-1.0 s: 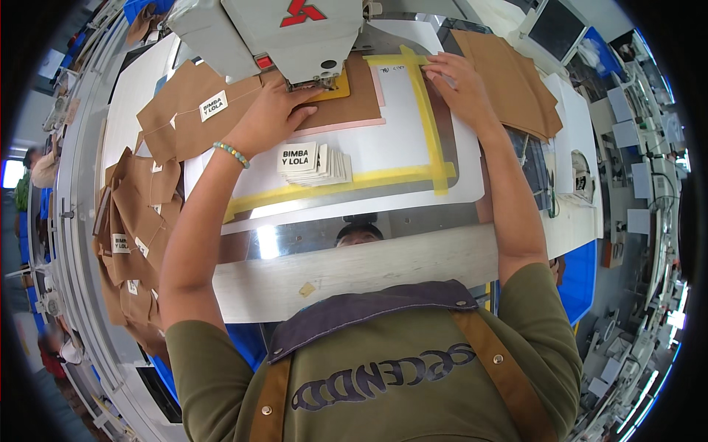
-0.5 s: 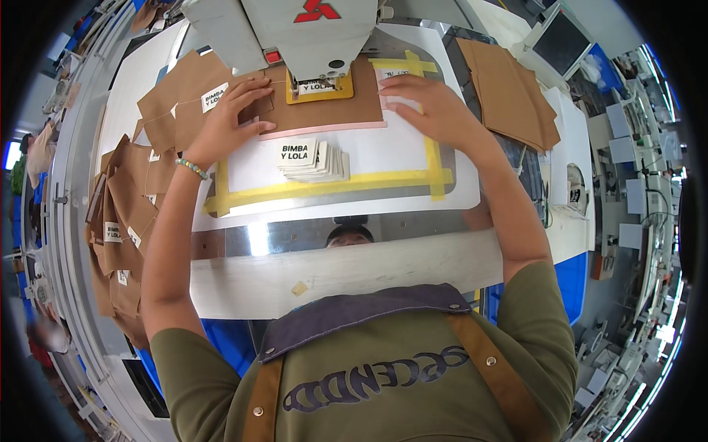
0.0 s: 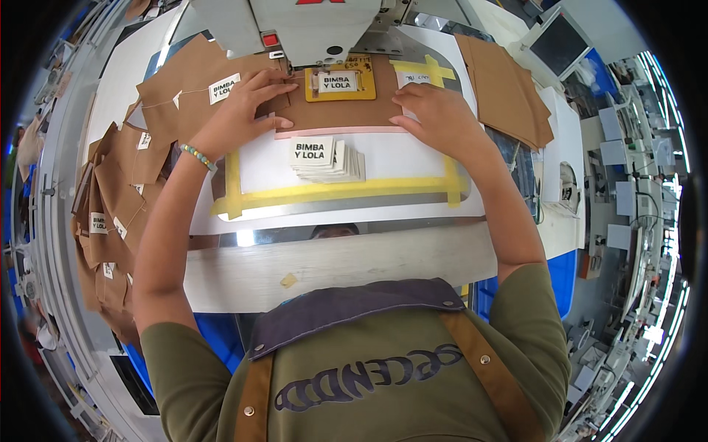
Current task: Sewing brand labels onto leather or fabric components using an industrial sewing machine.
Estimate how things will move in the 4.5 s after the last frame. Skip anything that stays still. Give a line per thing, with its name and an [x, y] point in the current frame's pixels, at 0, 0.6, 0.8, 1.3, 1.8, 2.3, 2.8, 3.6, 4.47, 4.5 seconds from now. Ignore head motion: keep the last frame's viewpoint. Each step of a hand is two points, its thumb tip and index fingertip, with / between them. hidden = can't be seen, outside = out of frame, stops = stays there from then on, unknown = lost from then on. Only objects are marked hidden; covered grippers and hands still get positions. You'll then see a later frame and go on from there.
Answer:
brown fabric piece with label: [337, 94] [343, 97] [344, 92] [247, 108] [228, 106] stops
brown fabric piece with label: [215, 93] [215, 93] [215, 93] [215, 93] [215, 93] [215, 93] [125, 225] [149, 120] stops
brown fabric piece with label: [164, 102] [164, 102] [164, 102] [164, 102] [164, 102] [118, 270] [119, 250] stops
pile of labeled brown fabric pieces: [113, 215] [113, 215] [113, 215] [113, 215] [113, 259] [179, 335] [143, 339] hidden hidden hidden
left hand: [283, 124]/[293, 85] [292, 126]/[297, 96] [299, 115]/[299, 93] [218, 141]/[214, 139] [132, 196]/[115, 203] [159, 338]/[148, 337] [156, 188]/[136, 170] [172, 122]/[173, 99] outside outside
right hand: [394, 122]/[401, 103] [399, 125]/[403, 105] [393, 121]/[401, 104] [432, 132]/[428, 115] [439, 131]/[430, 110] [439, 128]/[427, 106] [445, 131]/[437, 113] [488, 129]/[489, 119] [488, 117]/[488, 115] [489, 117]/[488, 115]

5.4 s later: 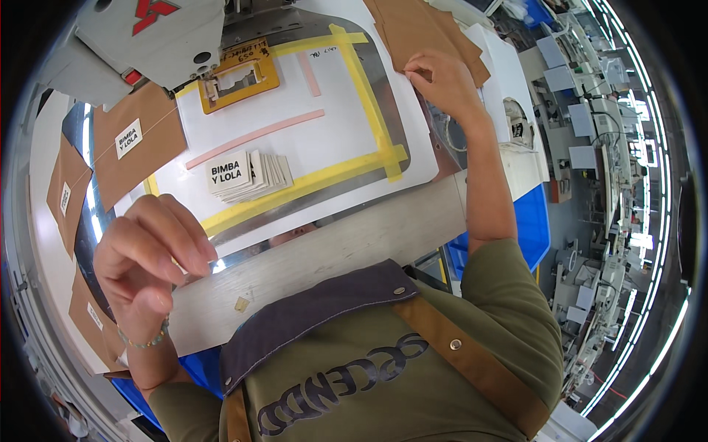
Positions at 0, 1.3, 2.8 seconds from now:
plain brown fabric piece: [418, 33] [414, 31] [326, 50]
left hand: [166, 323]/[173, 281] [192, 225]/[198, 210] [206, 163]/[214, 152]
right hand: [412, 73]/[413, 69] [405, 73]/[405, 71] [290, 110]/[275, 107]

